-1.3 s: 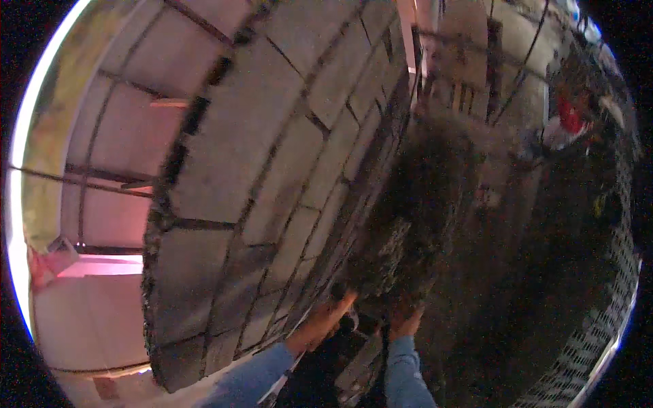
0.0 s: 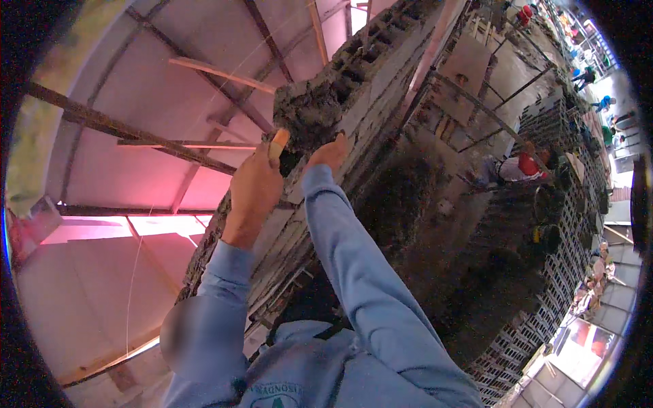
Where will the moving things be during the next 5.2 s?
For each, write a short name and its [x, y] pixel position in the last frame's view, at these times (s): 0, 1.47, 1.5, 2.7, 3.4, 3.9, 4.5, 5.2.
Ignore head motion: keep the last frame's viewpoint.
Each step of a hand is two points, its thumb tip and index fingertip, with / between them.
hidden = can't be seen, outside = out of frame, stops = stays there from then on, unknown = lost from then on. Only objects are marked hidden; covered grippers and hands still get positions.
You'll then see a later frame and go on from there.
wooden-handled masonry trowel: [285, 129] [298, 144] [300, 142] [271, 197] [265, 213] [262, 241] [367, 278] [400, 246]
left hand: [273, 159]/[267, 151] [284, 188]/[279, 165] [286, 184]/[282, 161] [268, 238]/[252, 221] [249, 258]/[249, 225] [280, 270]/[267, 265] [364, 285]/[358, 281] [399, 248]/[392, 259]
right hand: [343, 136]/[340, 132] [430, 304]/[436, 303] [428, 306]/[435, 304] [431, 316]/[440, 307] [430, 319]/[435, 315] [427, 315]/[428, 312] [401, 280]/[398, 277] [411, 283]/[404, 279]

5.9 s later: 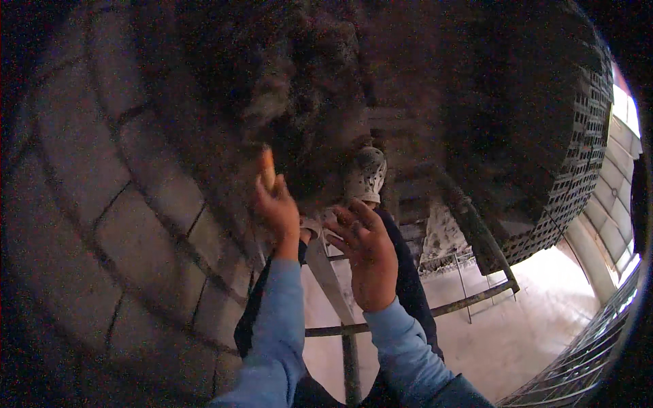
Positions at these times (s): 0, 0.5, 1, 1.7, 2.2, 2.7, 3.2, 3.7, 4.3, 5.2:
wooden-handled masonry trowel: [266, 149] [325, 157] [361, 72] [363, 74] [307, 115] [332, 88] [327, 124] [309, 131] [308, 129] [315, 128]
left hand: [278, 178]/[258, 177] [335, 190]/[323, 190] [374, 83]/[372, 96] [370, 87]/[371, 101] [308, 131]/[320, 140] [325, 103]/[335, 117] [321, 143]/[328, 155] [304, 156]/[312, 163] [307, 146]/[313, 157] [324, 147]/[321, 156]
right hand: [364, 226]/[353, 202] [369, 220]/[357, 198] [396, 218]/[381, 196] [389, 212]/[374, 190] [378, 218]/[366, 194] [372, 218]/[361, 194] [368, 219]/[358, 196] [362, 220]/[352, 195] [369, 216]/[355, 192] [353, 229]/[343, 204]

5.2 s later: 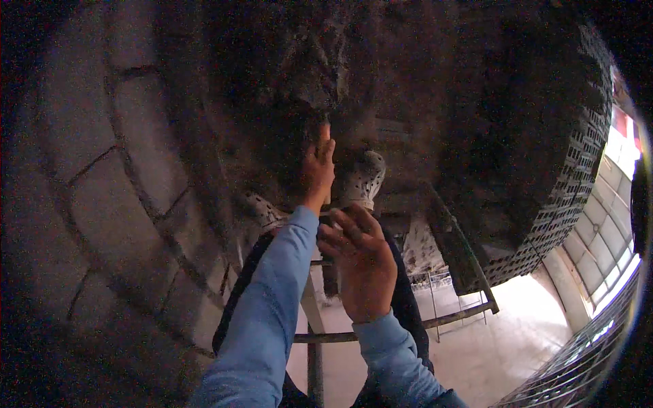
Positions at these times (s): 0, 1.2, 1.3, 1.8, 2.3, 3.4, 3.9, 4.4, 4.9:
wooden-handled masonry trowel: [324, 125] [173, 395] outside hidden hidden hidden hidden hidden hidden
left hand: [331, 147]/[325, 155] outside/[195, 403] outside unknown
right hand: [367, 232]/[354, 205] [234, 297]/[216, 250] [92, 356]/[90, 293] unknown

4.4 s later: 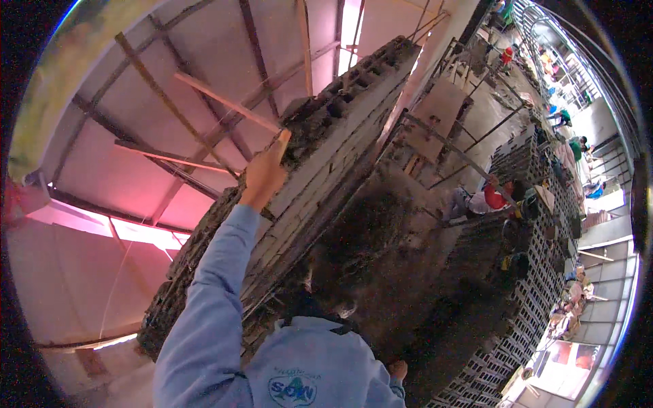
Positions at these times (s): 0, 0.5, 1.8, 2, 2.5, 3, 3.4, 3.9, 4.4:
wooden-handled masonry trowel: [287, 131] [276, 153] [265, 177] [264, 174] [257, 170] [253, 173] [263, 176] [283, 155] [290, 162]
left hand: [274, 168]/[277, 142] [268, 197]/[263, 170] [259, 221]/[252, 195] [259, 221]/[252, 194] [254, 217]/[247, 190] [256, 223]/[245, 197] [261, 223]/[251, 196] [271, 199]/[269, 171] [275, 201]/[277, 175]
right hand: [391, 362]/[394, 361] [382, 357]/[391, 353] [394, 355]/[399, 353] [394, 354]/[399, 351] [390, 357]/[397, 352] [391, 348]/[396, 344] [392, 348]/[398, 344] [389, 352]/[392, 349] [377, 361]/[381, 358]

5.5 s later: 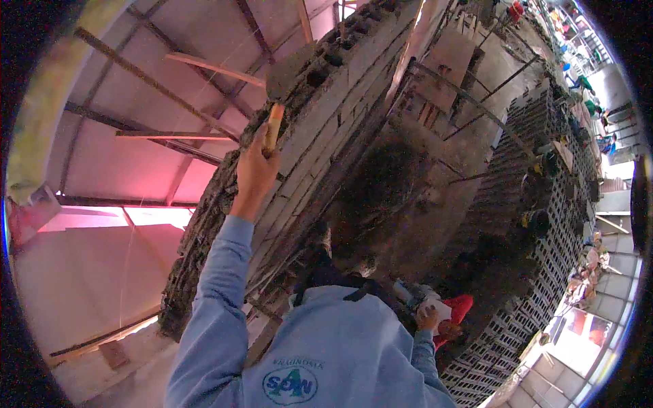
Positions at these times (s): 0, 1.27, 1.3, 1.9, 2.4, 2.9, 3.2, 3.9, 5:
wooden-handled masonry trowel: [279, 103] [310, 171] [317, 179] [323, 207] [336, 205] [331, 202] [335, 234] [349, 216] [354, 215]
left hand: [274, 153]/[266, 128] [305, 209]/[293, 205] [312, 215]/[301, 213] [328, 219]/[320, 216] [339, 218]/[333, 213] [335, 220]/[328, 220] [340, 240]/[339, 246] [347, 226]/[343, 234] [352, 221]/[350, 233]
right hand: [416, 313]/[422, 306] [396, 291]/[398, 285] [393, 286]/[393, 280] [362, 253]/[361, 249] [363, 253]/[362, 249] [360, 253]/[359, 250] [360, 255]/[358, 251] [364, 246]/[361, 244] [366, 250]/[363, 249]

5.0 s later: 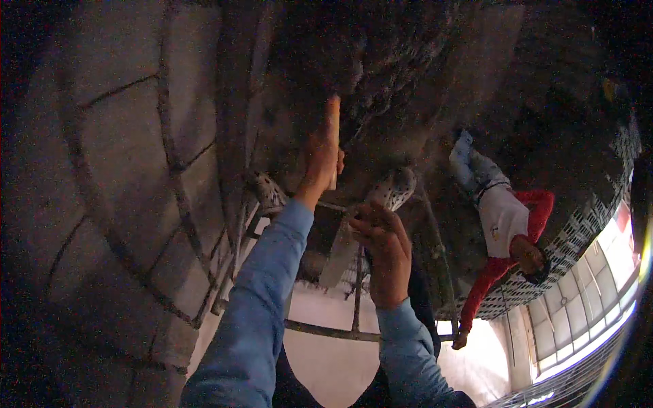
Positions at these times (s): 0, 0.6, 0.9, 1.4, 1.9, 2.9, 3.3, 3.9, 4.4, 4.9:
wooden-handled masonry trowel: [334, 98] [295, 226] outside hidden hidden hidden hidden hidden hidden hidden
left hand: [331, 118]/[339, 143] [289, 266]/[295, 282] outside unknown
right hand: [380, 229]/[374, 207] [415, 220]/[401, 200] [293, 374]/[251, 318] unknown

